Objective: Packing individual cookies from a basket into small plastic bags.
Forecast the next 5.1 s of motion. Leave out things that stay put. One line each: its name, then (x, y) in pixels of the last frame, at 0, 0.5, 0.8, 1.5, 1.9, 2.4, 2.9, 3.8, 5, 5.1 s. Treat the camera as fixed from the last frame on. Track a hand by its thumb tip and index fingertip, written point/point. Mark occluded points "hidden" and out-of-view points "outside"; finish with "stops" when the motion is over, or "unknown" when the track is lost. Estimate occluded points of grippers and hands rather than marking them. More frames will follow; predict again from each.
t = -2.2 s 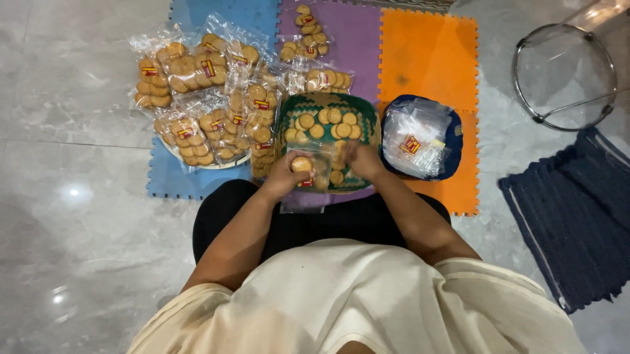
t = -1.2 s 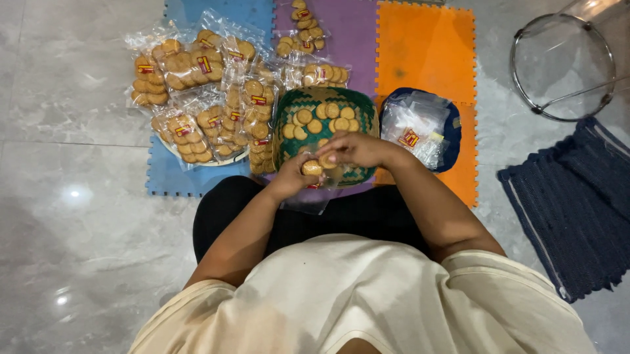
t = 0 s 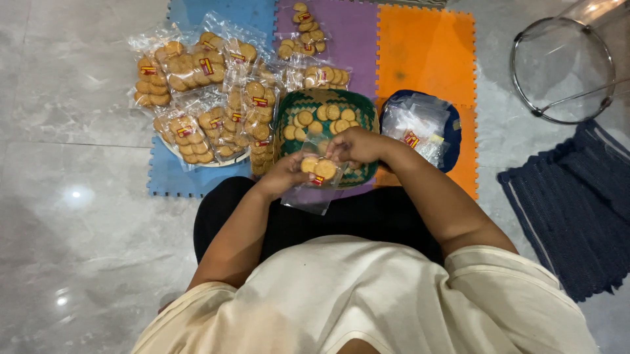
clear plastic bag with red label: (315, 178) (323, 181) (320, 179) (317, 178) (308, 170) (334, 167) (324, 171) stops
round golden cookie: (326, 169) (333, 178) (330, 176) (328, 173) (318, 165) (340, 158) (332, 167) (336, 171) stops
round golden cookie: hidden hidden hidden hidden hidden hidden (358, 121) (350, 136) (335, 155) (336, 158)
left hand: (316, 178)/(317, 155) (319, 180)/(323, 162) (321, 186)/(322, 163) (319, 182)/(319, 163) (309, 172)/(309, 155) (330, 163)/(327, 149) (323, 172)/(324, 153) (331, 176)/(333, 157) (331, 179)/(330, 163) (333, 181)/(331, 167)
right hand: (336, 162)/(332, 158) (341, 169)/(334, 167) (336, 164)/(328, 162) (335, 166)/(324, 162) (329, 143)/(321, 133) (333, 159)/(339, 155) (362, 123)/(369, 114) (350, 136)/(353, 123) (339, 162)/(341, 151) (346, 164)/(342, 151)

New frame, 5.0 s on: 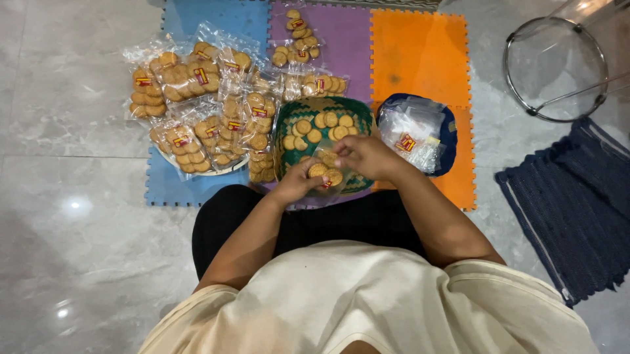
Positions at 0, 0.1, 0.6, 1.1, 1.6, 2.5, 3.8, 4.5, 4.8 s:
clear plastic bag with red label: (324, 178) (324, 178) (321, 182) (297, 159) (311, 168) (317, 176) stops
round golden cookie: (333, 177) (334, 179) (332, 179) (305, 157) (317, 167) (324, 178) stops
round golden cookie: (332, 158) (333, 162) (317, 163) (288, 144) (303, 151) (315, 161) (315, 159) stops
round golden cookie: hidden hidden hidden hidden hidden (341, 135) (327, 144) (330, 159) (329, 165)
left hand: (329, 183)/(327, 167) (331, 185)/(328, 171) (326, 178)/(326, 164) (300, 160)/(295, 148) (312, 169)/(308, 152) (320, 181)/(319, 165) (322, 180)/(321, 161) stops
right hand: (336, 166)/(338, 154) (343, 168)/(339, 155) (329, 158)/(330, 153) (342, 165)/(340, 161) (335, 184)/(335, 175) (343, 135)/(348, 120) (335, 147)/(330, 132) (332, 157)/(329, 148) (327, 162)/(325, 150)

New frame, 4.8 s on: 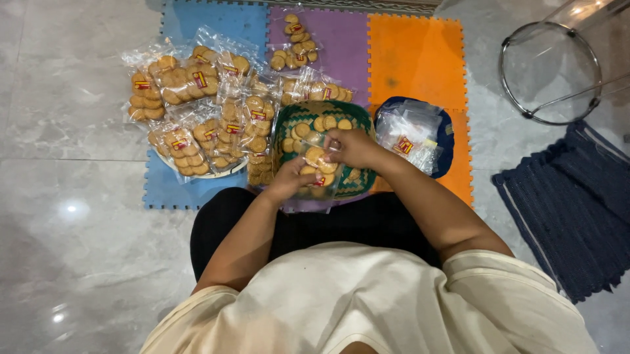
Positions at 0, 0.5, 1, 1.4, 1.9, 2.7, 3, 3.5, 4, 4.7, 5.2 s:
clear plastic bag with red label: (317, 175) (318, 182) (301, 164) (293, 155) (308, 164) (311, 165) (315, 172) (317, 179) (319, 180) (306, 166) (301, 162)
round golden cookie: (326, 178) (326, 188) (308, 176) (302, 167) (313, 177) (312, 179) (316, 185) (317, 192) (319, 192) (311, 182) (307, 175)
round golden cookie: (314, 156) (311, 169) (292, 159) (283, 152) (299, 159) (302, 158) (307, 166) (311, 173) hidden hidden hidden
round golden cookie: (328, 165) (326, 172) (307, 162) (299, 152) (313, 162) (315, 164) (320, 171) (323, 181) hidden hidden hidden
round golden cookie: hidden hidden hidden hidden hidden (351, 150) (354, 128) (339, 141) (323, 160) (298, 153) (294, 149)
left hand: (321, 176)/(317, 164) (322, 180)/(319, 164) (304, 164)/(300, 147) (293, 156)/(288, 139) (309, 166)/(308, 146) (313, 172)/(312, 150) (318, 179)/(319, 156) (320, 187)/(324, 164) (321, 185)/(323, 166) (308, 162)/(305, 156) (302, 156)/(299, 149)
right hand: (326, 162)/(324, 150) (332, 167)/(321, 160) (337, 125)/(333, 115) (336, 160)/(336, 153) (329, 170)/(334, 170) (355, 153)/(359, 144) (360, 128)/(363, 116) (343, 142)/(343, 130) (330, 164)/(332, 149) (325, 122)/(325, 109) (345, 172)/(348, 167)

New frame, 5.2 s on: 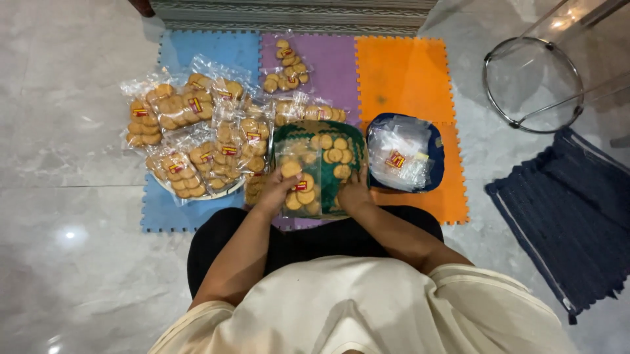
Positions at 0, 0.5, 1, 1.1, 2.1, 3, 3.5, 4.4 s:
clear plastic bag with red label: (298, 183) (300, 183) (307, 191) (309, 193) (312, 196) (312, 199) (311, 202) (294, 179)
round golden cookie: (305, 196) (306, 198) (309, 207) (310, 208) (309, 209) (311, 215) (312, 220) (299, 198)
round golden cookie: (291, 170) (293, 171) (302, 178) (306, 179) (309, 183) (312, 186) (312, 188) (286, 171)
round golden cookie: hidden hidden (342, 157) (342, 149) (326, 177) (326, 191) (326, 195) (302, 172)
left hand: (299, 177)/(296, 170) (303, 179)/(299, 172) (311, 186)/(307, 177) (314, 191)/(311, 180) (316, 199)/(315, 185) (320, 203)/(319, 190) (318, 204)/(319, 186) (299, 178)/(295, 160)
right hand: (343, 191)/(345, 185) (341, 190)/(336, 182) (343, 160)/(347, 147) (342, 151)/(349, 139) (329, 171)/(328, 168) (327, 189)/(328, 183) (324, 190)/(327, 186) (325, 142)/(321, 134)

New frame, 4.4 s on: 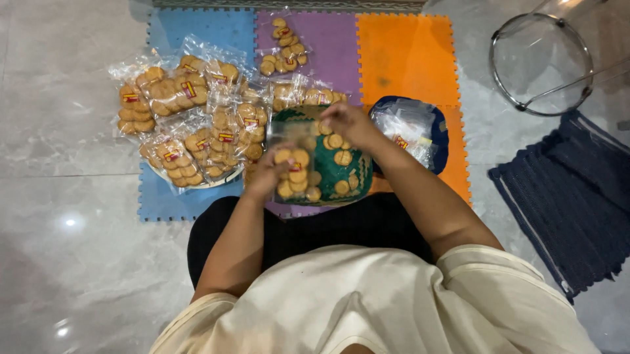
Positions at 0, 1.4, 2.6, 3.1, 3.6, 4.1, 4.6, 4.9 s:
clear plastic bag with red label: (292, 165) (259, 143) (254, 148) (265, 151) (282, 151) (303, 157) (310, 169) (314, 171)
round golden cookie: (298, 185) (275, 158) (267, 171) (280, 172) (289, 171) (309, 183) hidden hidden
round golden cookie: (283, 157) (245, 139) (244, 143) (251, 145) (270, 143) (293, 150) hidden hidden
round golden cookie: (300, 157) (261, 132) (263, 142) (271, 143) (288, 144) (312, 153) hidden hidden
round golden cookie: hidden hidden hidden hidden (339, 136) (351, 107) (332, 122) (324, 141)
left hand: (297, 164)/(293, 145) (252, 137)/(245, 129) (258, 146)/(252, 129) (265, 148)/(258, 131) (282, 148)/(278, 130) (307, 160)/(301, 135) (314, 172)/(315, 145) (317, 175)/(318, 154)
right hand: (324, 126)/(320, 118) (337, 155)/(337, 146) (310, 159)/(305, 149) (309, 159)/(308, 154) (342, 137)/(342, 132) (361, 108)/(362, 102) (337, 129)/(341, 115) (331, 141)/(331, 133)

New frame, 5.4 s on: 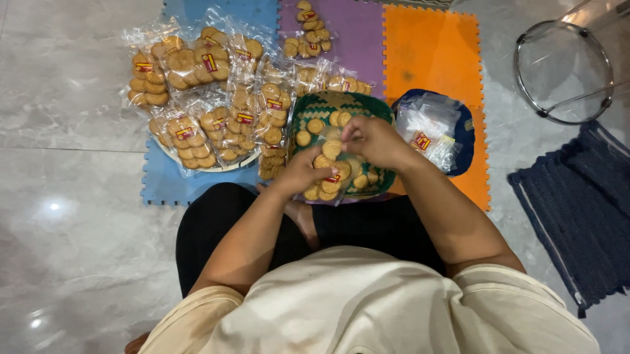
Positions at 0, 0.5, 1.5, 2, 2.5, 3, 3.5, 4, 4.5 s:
clear plastic bag with red label: (328, 173) (316, 162) (316, 161) (318, 166) (320, 169) (318, 169) (317, 168) (315, 174) (312, 177)
round golden cookie: (332, 148) (309, 141) (311, 143) (316, 148) (318, 151) (318, 150) (317, 154) (318, 161) (314, 163)
round golden cookie: hidden hidden (353, 119) (341, 133) (336, 148) (332, 153) (330, 159) (329, 168) (325, 170)
left hand: (337, 175)/(335, 157) (324, 153)/(321, 142) (323, 161)/(319, 146) (324, 169)/(323, 148) (321, 171)/(321, 149) (324, 169)/(322, 147) (326, 167)/(326, 148) (323, 174)/(330, 155) (323, 172)/(326, 156)
right hand: (342, 152)/(343, 142) (320, 120)/(314, 109) (362, 118)/(371, 105) (345, 132)/(345, 121) (340, 146)/(343, 135) (334, 147)/(337, 145) (337, 148)/(336, 145) (338, 158)/(340, 156) (331, 162)/(337, 153)

